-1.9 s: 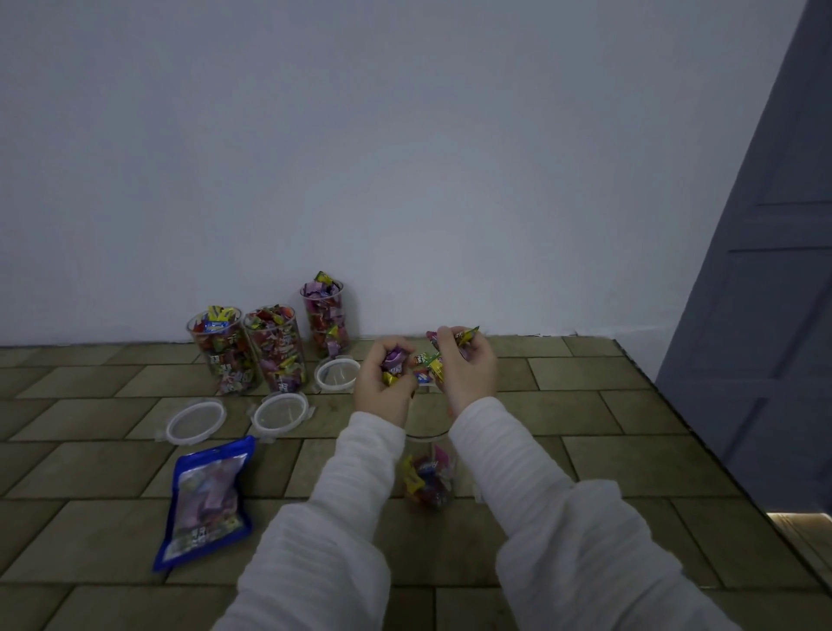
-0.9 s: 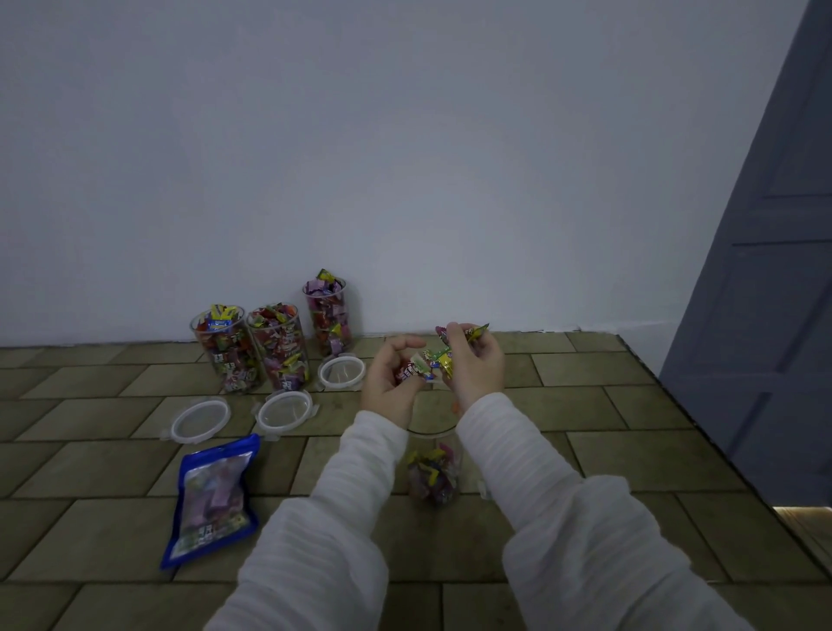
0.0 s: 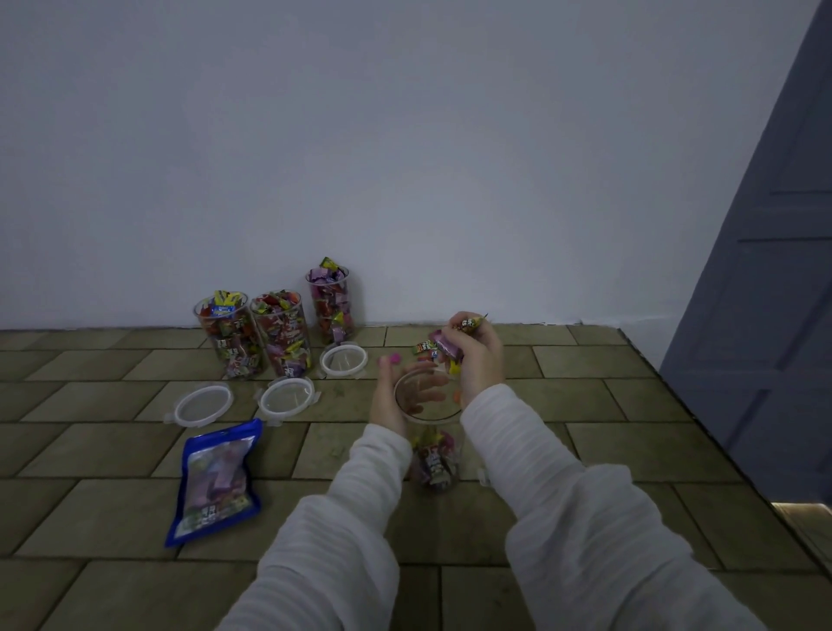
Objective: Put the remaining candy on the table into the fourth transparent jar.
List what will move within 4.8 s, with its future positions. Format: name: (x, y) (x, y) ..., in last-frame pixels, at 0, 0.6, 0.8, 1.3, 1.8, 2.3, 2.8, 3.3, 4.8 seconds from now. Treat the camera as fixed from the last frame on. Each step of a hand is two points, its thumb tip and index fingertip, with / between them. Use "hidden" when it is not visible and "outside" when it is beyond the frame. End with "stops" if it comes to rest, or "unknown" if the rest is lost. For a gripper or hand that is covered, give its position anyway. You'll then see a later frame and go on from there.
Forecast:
handful of wrapped candies: (456, 337) (452, 348) (454, 342) (453, 332) (436, 362) hidden hidden hidden hidden
yellow and pink wrapped candies: (393, 359) (393, 359) (393, 359) (393, 359) (393, 359) (393, 359) (393, 359) (419, 353) (374, 344)
red and blue candy packet: hidden hidden hidden hidden hidden (432, 360) (432, 360) (435, 357) (459, 305)
left hand: (382, 354)/(436, 370) (385, 357)/(435, 374) (386, 356)/(432, 373) (389, 356)/(435, 374) (391, 357)/(427, 371) (390, 355)/(410, 365) (414, 363)/(413, 343) (415, 352)/(417, 346) (365, 340)/(368, 331)
right hand: (442, 333)/(450, 326) (438, 339)/(441, 333) (434, 339)/(436, 330) (433, 338)/(431, 334) (423, 378)/(422, 371) (441, 375)/(440, 367) (427, 369)/(445, 343) (435, 355)/(439, 346) (455, 296)/(450, 308)

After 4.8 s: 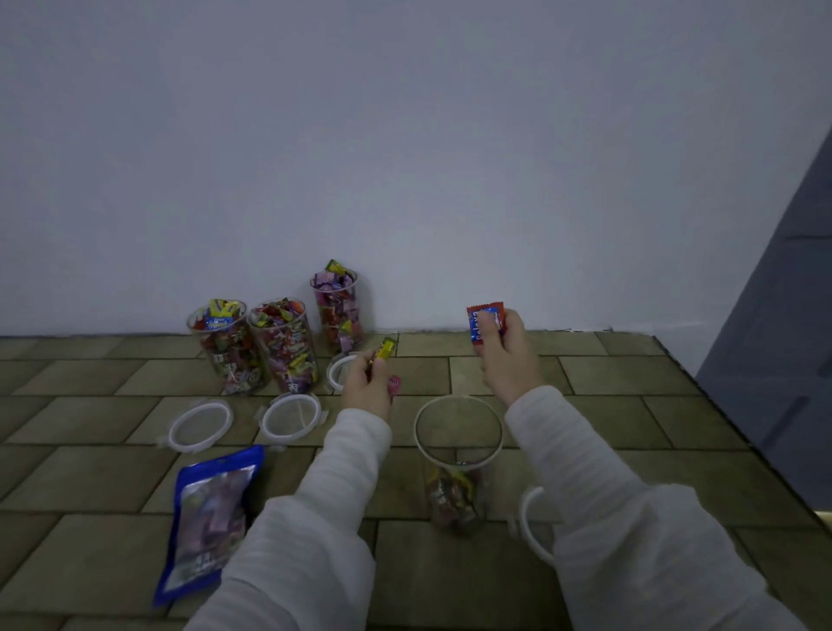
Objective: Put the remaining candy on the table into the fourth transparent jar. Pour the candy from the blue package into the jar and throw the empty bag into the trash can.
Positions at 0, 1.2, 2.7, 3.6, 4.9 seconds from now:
red and blue candy packet: (486, 321) (497, 341) (466, 367) hidden hidden
blue foil candy pouch: (208, 523) (208, 523) (208, 523) (208, 523) (258, 470)
left hand: (377, 359)/(379, 347) (426, 388)/(442, 386) (406, 393)/(457, 420) (402, 390)/(454, 410) (203, 426)/(199, 442)
right hand: (481, 311)/(475, 324) (491, 325)/(479, 337) (456, 374)/(446, 376) (451, 391)/(446, 386) (258, 415)/(261, 405)

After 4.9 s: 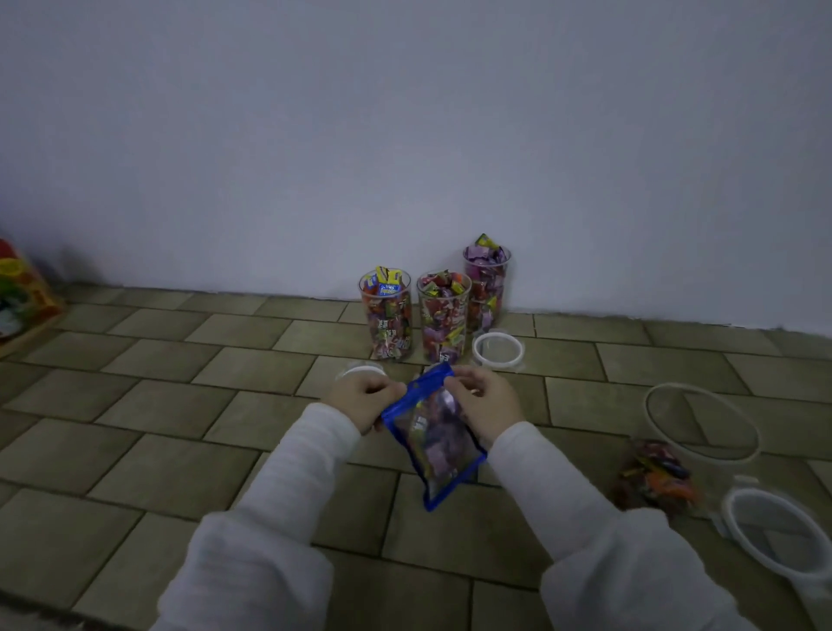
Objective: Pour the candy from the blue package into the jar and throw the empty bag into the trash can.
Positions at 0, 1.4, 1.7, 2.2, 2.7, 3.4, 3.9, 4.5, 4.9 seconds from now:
blue foil candy pouch: (435, 433) (512, 400) (513, 406) (506, 405) (523, 374) (621, 337) (650, 352) (699, 360) (714, 357)
left hand: (403, 386)/(402, 401) (495, 388)/(489, 379) (504, 398)/(496, 402) (473, 378)/(482, 370) (469, 361)/(488, 382) (529, 340)/(534, 340) (532, 327)/(542, 327) (560, 312)/(572, 317) (573, 304)/(587, 304)
right hand: (445, 381)/(446, 372) (505, 401)/(524, 420) (511, 391)/(534, 397) (523, 393)/(539, 402) (545, 345)/(523, 314) (678, 296)/(655, 278) (703, 327)/(691, 328) (727, 367)/(731, 384) (729, 380)/(727, 389)

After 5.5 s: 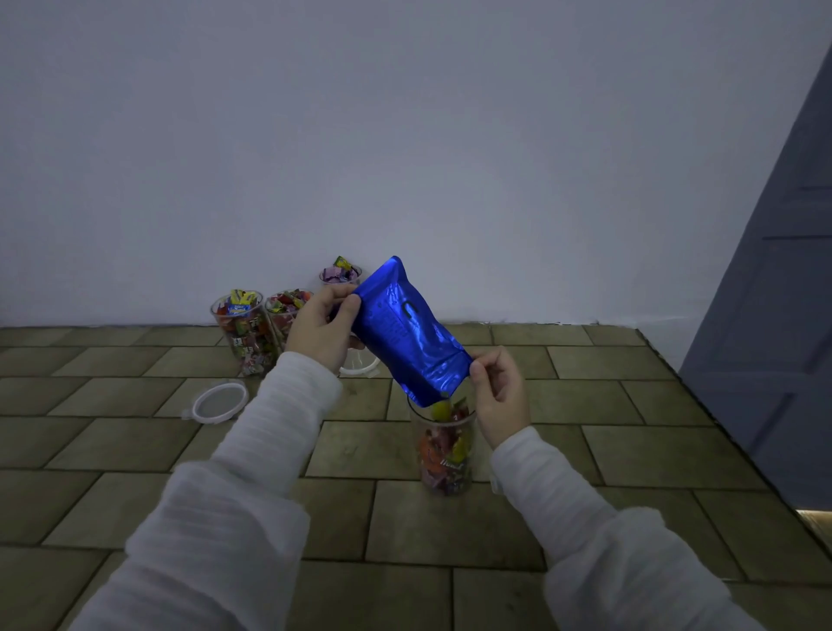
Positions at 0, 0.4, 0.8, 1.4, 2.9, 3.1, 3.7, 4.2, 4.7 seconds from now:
blue foil candy pouch: (408, 333) (417, 321) (421, 318) (427, 343) outside outside outside outside outside
left hand: (352, 296)/(364, 292) (366, 273)/(376, 267) (371, 272)/(375, 266) (421, 280)/(406, 273) outside outside outside outside outside
right hand: (471, 366)/(469, 371) (478, 357)/(476, 366) (475, 348)/(468, 349) (472, 357)/(467, 354) outside/(33, 578) outside/(25, 593) outside/(26, 598) stops

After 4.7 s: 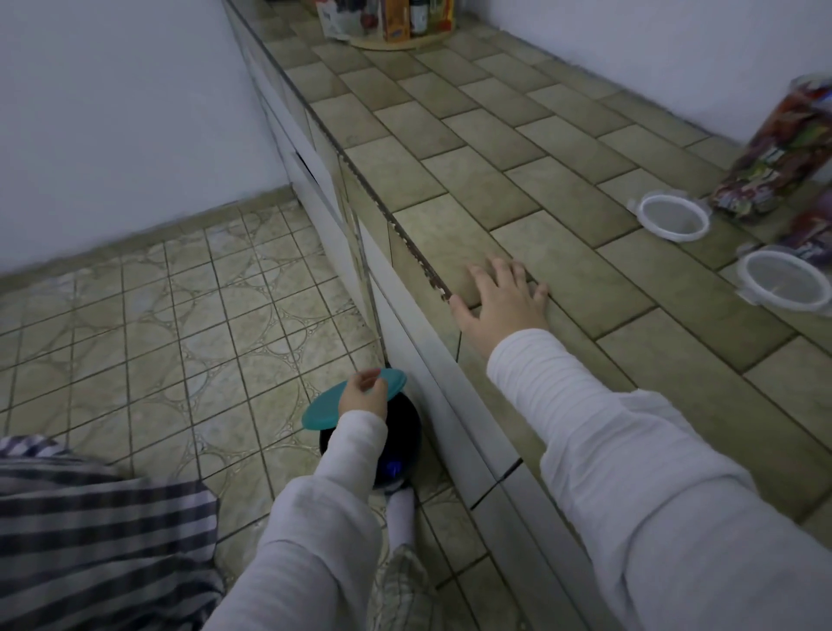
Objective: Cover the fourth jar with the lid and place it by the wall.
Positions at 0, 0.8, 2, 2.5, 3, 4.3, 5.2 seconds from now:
left hand: (381, 378)/(380, 370) outside outside outside outside outside outside
right hand: (456, 295)/(470, 262) outside outside outside outside outside outside

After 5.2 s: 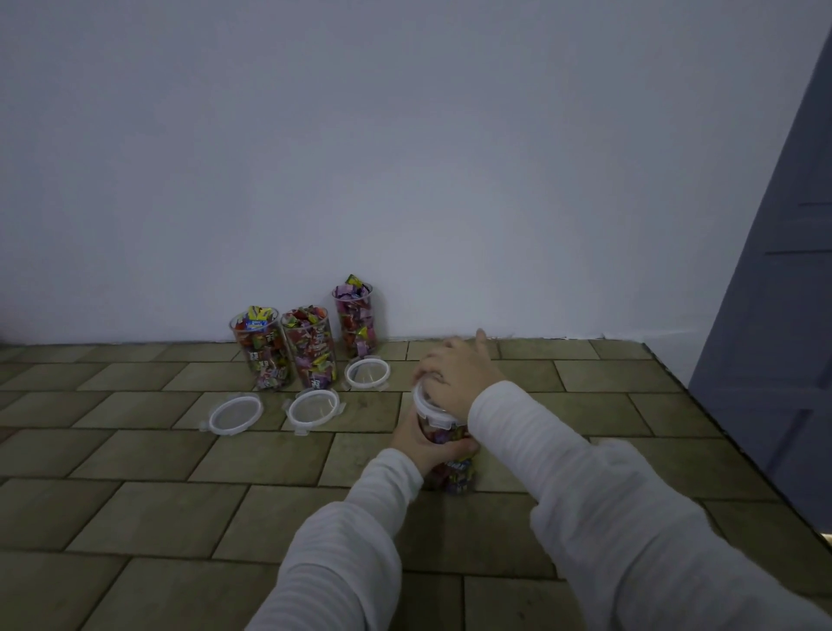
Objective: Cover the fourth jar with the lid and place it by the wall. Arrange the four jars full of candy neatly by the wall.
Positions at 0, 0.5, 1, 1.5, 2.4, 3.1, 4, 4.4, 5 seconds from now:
clear round clip lid: (313, 409) (313, 409) (313, 409) (294, 399) (309, 348) (311, 346) (304, 341) (307, 342) (314, 334)
clear jar full of candy: (311, 347) (311, 347) (311, 347) (312, 347) (307, 384) (308, 381) (312, 379) (314, 378) (316, 368)
left hand: (483, 452)/(448, 397) (439, 471)/(424, 411) (297, 422)/(310, 407) (276, 391)/(285, 392) (305, 327)/(302, 328) (306, 319)/(306, 327) (280, 354)/(303, 336) (279, 355)/(302, 333) (274, 357)/(285, 330)
right hand: (432, 374)/(412, 384) (389, 368)/(381, 355) (302, 347)/(334, 322) (284, 348)/(326, 315) (277, 384)/(317, 346) (272, 384)/(310, 347) (290, 389)/(321, 348) (294, 387)/(327, 341) (286, 376)/(338, 326)

